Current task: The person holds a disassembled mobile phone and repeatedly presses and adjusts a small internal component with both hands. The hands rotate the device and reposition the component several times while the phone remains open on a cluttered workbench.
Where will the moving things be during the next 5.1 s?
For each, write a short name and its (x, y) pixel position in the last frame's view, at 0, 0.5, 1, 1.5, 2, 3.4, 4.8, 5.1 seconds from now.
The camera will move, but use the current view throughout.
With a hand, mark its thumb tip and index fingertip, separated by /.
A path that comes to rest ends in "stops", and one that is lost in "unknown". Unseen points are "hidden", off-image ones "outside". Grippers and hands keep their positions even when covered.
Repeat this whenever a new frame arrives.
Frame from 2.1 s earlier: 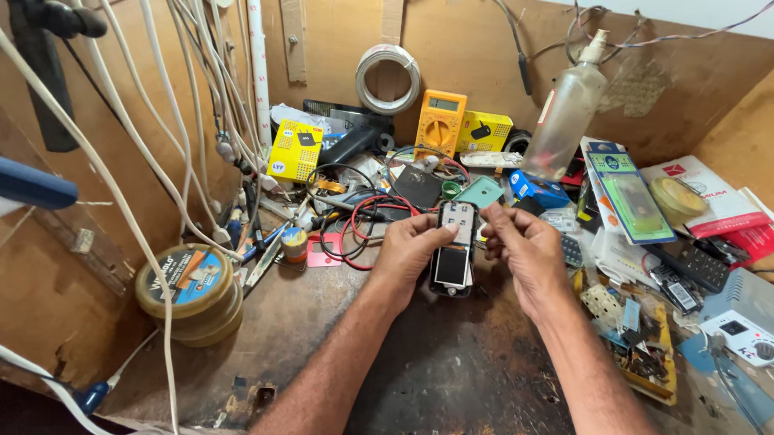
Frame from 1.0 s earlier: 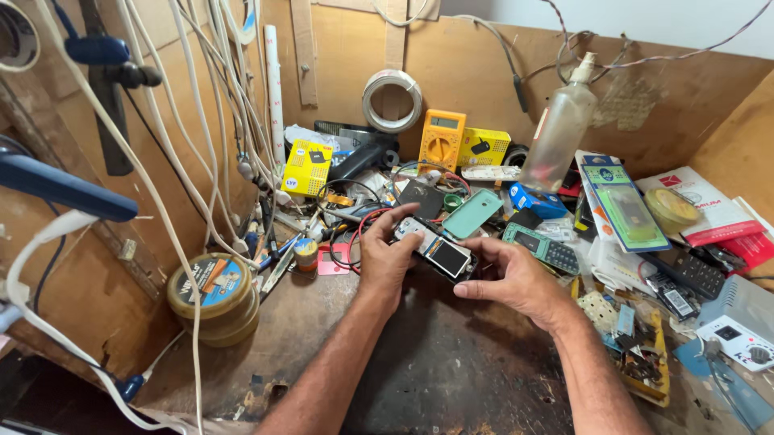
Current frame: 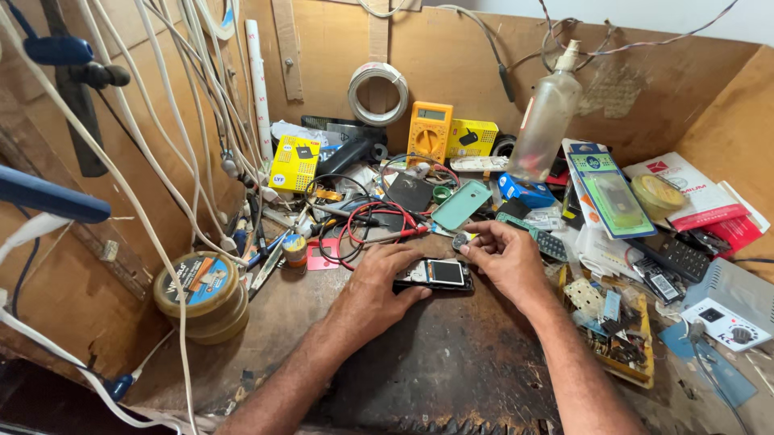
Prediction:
opened black mobile phone: (432, 274) (444, 267) (440, 259) (437, 259) (437, 261) (434, 252) stops
small round phone speaker: (461, 242) (463, 238) (464, 232) (471, 229) (467, 230) (466, 237) (470, 232) (469, 230)
left hand: (426, 296)/(419, 255) (440, 294)/(428, 247) (433, 279)/(426, 234) (427, 284)/(411, 220) (421, 288)/(407, 220) (435, 272)/(425, 225) (437, 273)/(431, 249) (437, 273)/(432, 242)
right hand: (463, 249)/(464, 231) (471, 230)/(473, 223) (476, 228)/(475, 222) (477, 230)/(480, 222) (474, 233)/(476, 227) (457, 245)/(470, 247) (467, 235)/(473, 247) (466, 233)/(466, 243)

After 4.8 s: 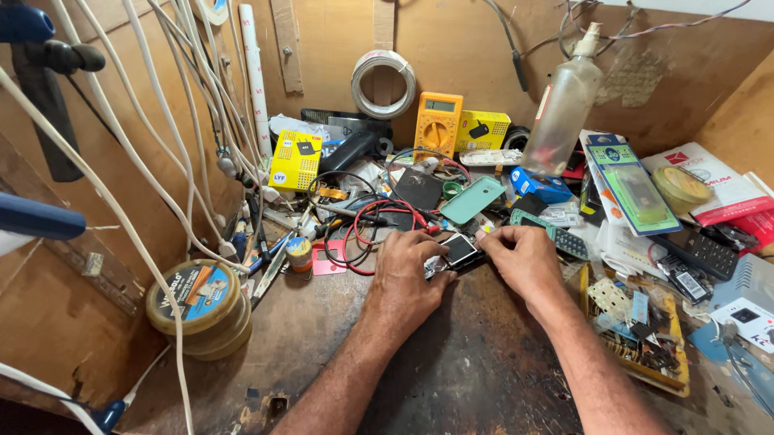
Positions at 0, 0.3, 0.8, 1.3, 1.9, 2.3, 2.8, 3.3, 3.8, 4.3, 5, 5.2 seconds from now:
opened black mobile phone: (452, 256) (452, 255) (444, 256) (450, 256) (449, 257) (456, 253) (475, 254) (455, 257) (446, 259) stops
left hand: (451, 278)/(444, 253) (451, 278)/(444, 245) (456, 272)/(433, 220) (450, 270)/(435, 234) (450, 273)/(435, 233) (458, 257)/(456, 225) (452, 250)/(458, 240) (441, 236)/(440, 213) (428, 242)/(427, 232) (455, 274)/(438, 233) (455, 275)/(428, 219) (455, 282)/(428, 220)
right hand: (479, 236)/(485, 248) (479, 234)/(479, 244) (461, 237)/(456, 238) (488, 220)/(485, 225) (478, 246)/(484, 241) (477, 247)/(481, 241) (480, 246)/(485, 240) (477, 249)/(483, 243) (477, 245)/(481, 241) (472, 244)/(480, 238) (473, 252)/(471, 241) (474, 254)/(471, 242)

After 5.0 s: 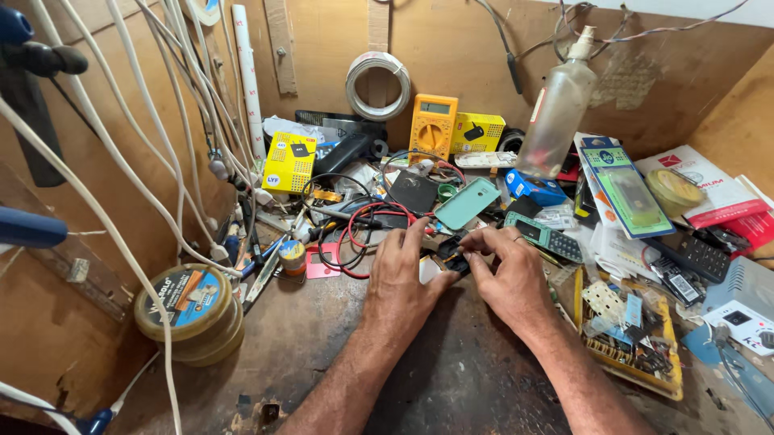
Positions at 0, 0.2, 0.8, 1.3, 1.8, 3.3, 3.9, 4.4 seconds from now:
small round phone speaker: hidden hidden hidden hidden (474, 237) (454, 260) (461, 249) (463, 254)
left hand: (450, 277)/(423, 221) (450, 284)/(423, 222) (450, 282)/(425, 227) (448, 280)/(425, 226) (448, 279)/(424, 227) (448, 282)/(446, 262) (450, 283)/(449, 266) (459, 287)/(441, 254)
right hand: (468, 254)/(466, 243) (469, 256)/(466, 244) (468, 260)/(461, 250) (463, 268)/(454, 253) (480, 241)/(480, 234) (457, 266)/(461, 276) (463, 252)/(467, 252) (460, 260)/(463, 260)

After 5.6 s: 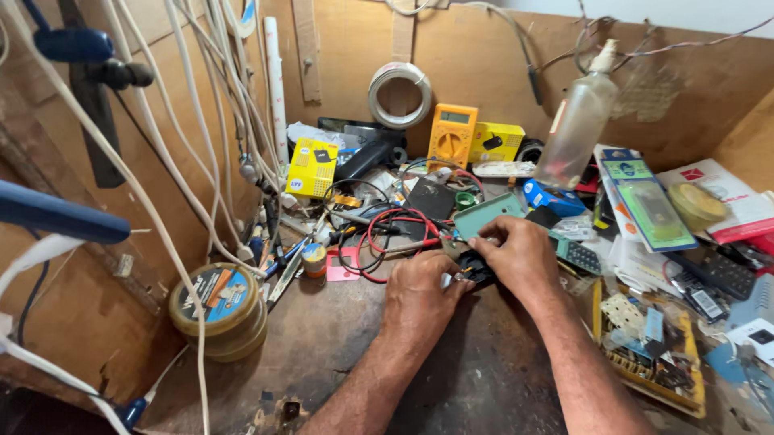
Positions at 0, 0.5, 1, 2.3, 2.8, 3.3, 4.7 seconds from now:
left hand: (468, 283)/(455, 271) (470, 286)/(455, 271) (470, 284)/(456, 271) (471, 282)/(459, 268) (469, 283)/(455, 273) (449, 272)/(446, 252) (464, 265)/(454, 259)
right hand: (474, 240)/(486, 233) (484, 244)/(488, 236) (484, 248)/(486, 235) (487, 240)/(481, 242) (483, 247)/(480, 246) (479, 249)/(474, 245) (484, 247)/(482, 243)

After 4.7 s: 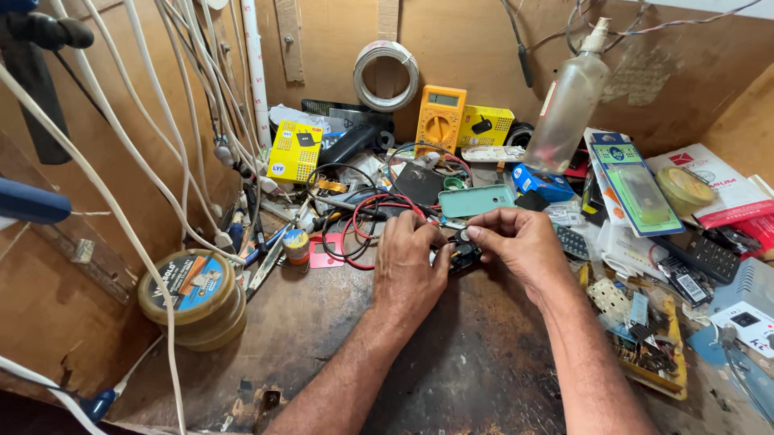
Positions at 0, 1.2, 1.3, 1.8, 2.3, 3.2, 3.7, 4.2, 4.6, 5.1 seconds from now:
left hand: (450, 250)/(440, 244) (447, 254)/(442, 245) (448, 254)/(442, 245) (461, 280)/(441, 247) (458, 277)/(441, 244) stops
right hand: (471, 232)/(469, 228) (467, 241)/(470, 238) (467, 241)/(470, 238) (467, 241)/(471, 238) (468, 243)/(472, 239) (466, 250)/(462, 234) (466, 252)/(460, 240) (473, 249)/(462, 239) (494, 224)/(491, 213) (464, 247)/(476, 233)

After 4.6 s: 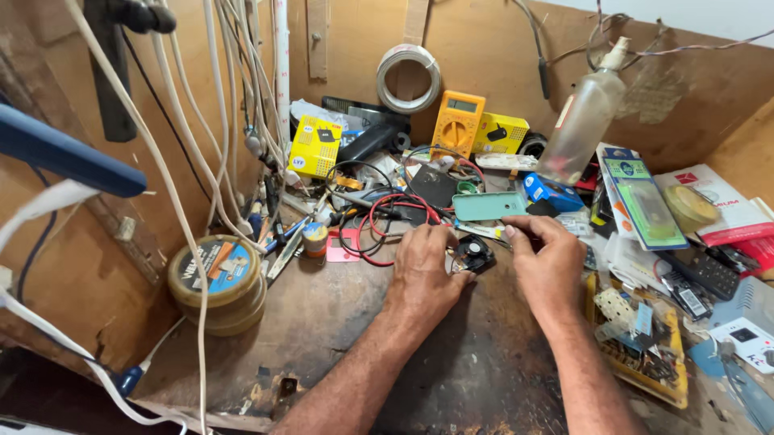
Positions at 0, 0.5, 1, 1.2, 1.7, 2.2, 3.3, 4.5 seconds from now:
opened black mobile phone: (466, 257) (464, 259) (464, 260) (463, 259) (462, 236) (467, 241) (465, 250) (458, 246)
small round phone speaker: (475, 248) (472, 250) (470, 252) (472, 242) (479, 218) (481, 212) (476, 220) (475, 217)
left hand: (468, 274)/(453, 243) (471, 275)/(454, 244) (470, 276)/(456, 242) (464, 270)/(451, 230) (475, 251)/(452, 212) (472, 181)/(468, 171) (468, 217)/(469, 201) (471, 210)/(465, 208)
right hand: (506, 229)/(504, 219) (475, 250)/(486, 237) (474, 251)/(486, 246) (472, 253)/(482, 246) (485, 218)/(488, 206) (484, 213)/(483, 199) (478, 224)/(478, 208) (477, 226)/(477, 207)

